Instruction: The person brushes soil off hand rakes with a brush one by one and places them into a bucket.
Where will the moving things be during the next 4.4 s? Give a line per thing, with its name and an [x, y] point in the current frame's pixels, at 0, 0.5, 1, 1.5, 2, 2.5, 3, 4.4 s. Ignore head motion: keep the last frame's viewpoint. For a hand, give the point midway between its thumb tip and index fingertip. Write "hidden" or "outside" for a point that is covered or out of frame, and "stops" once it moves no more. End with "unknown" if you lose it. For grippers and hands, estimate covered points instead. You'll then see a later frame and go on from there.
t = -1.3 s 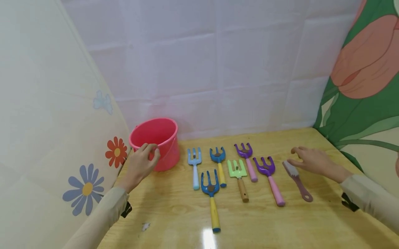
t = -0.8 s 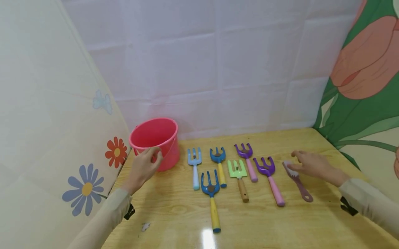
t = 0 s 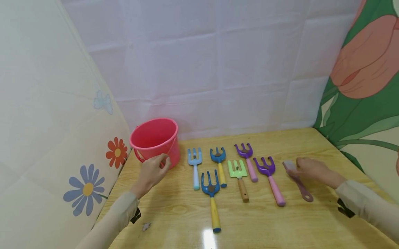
left hand: [170, 162] [172, 165] [177, 169] [183, 171] [188, 173] [191, 173] [193, 173] [196, 174]
right hand: [297, 174] [299, 177] [299, 177] [300, 178] [301, 179] [302, 182] [302, 182] [301, 178]

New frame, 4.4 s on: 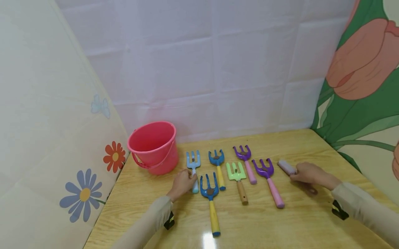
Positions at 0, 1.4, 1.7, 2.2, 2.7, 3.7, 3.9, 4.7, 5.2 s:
mauve cleaning brush: [297, 177] [295, 169] [295, 169] [295, 168] [294, 166] [288, 159] [284, 158] [266, 157] [259, 157]
right hand: [300, 179] [297, 171] [296, 171] [296, 171] [295, 168] [288, 159] [284, 157] [269, 158] [260, 158]

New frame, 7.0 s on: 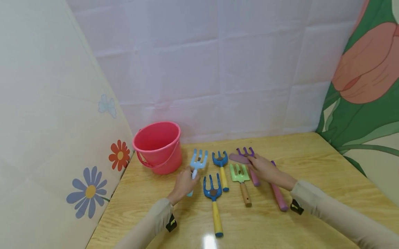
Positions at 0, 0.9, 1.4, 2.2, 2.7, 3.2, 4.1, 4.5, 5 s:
mauve cleaning brush: [249, 163] [237, 164] [234, 163] [225, 163] [220, 163] [219, 163] [222, 163] stops
right hand: [250, 162] [237, 164] [233, 163] [224, 165] [218, 165] [218, 165] [221, 166] stops

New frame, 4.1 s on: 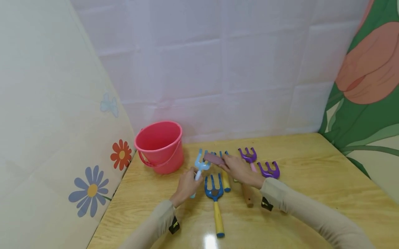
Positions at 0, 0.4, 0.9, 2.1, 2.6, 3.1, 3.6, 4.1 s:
light blue hand rake: [199, 173] [199, 173] [200, 172] [199, 173] [198, 173] [197, 170] [195, 167] [195, 162]
mauve cleaning brush: [224, 163] [223, 165] [224, 164] [226, 163] [223, 164] [227, 161] [232, 163] [237, 165]
left hand: [202, 177] [202, 176] [203, 177] [202, 177] [202, 176] [200, 174] [198, 171] [198, 166]
right hand: [223, 166] [222, 166] [223, 165] [224, 164] [222, 166] [226, 162] [231, 165] [236, 167]

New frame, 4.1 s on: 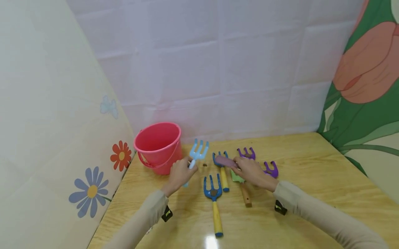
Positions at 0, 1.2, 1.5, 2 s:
light blue hand rake: [193, 163] [171, 139] [162, 138] [157, 139]
left hand: [197, 166] [173, 145] [165, 143] [158, 145]

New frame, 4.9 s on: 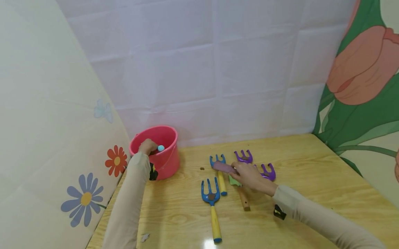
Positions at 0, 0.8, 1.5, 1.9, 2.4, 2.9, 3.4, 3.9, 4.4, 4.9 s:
light blue hand rake: [160, 149] [168, 145] stops
left hand: [159, 152] [156, 149] [155, 147] [156, 146] [156, 144] [155, 143] [154, 144] [155, 142] stops

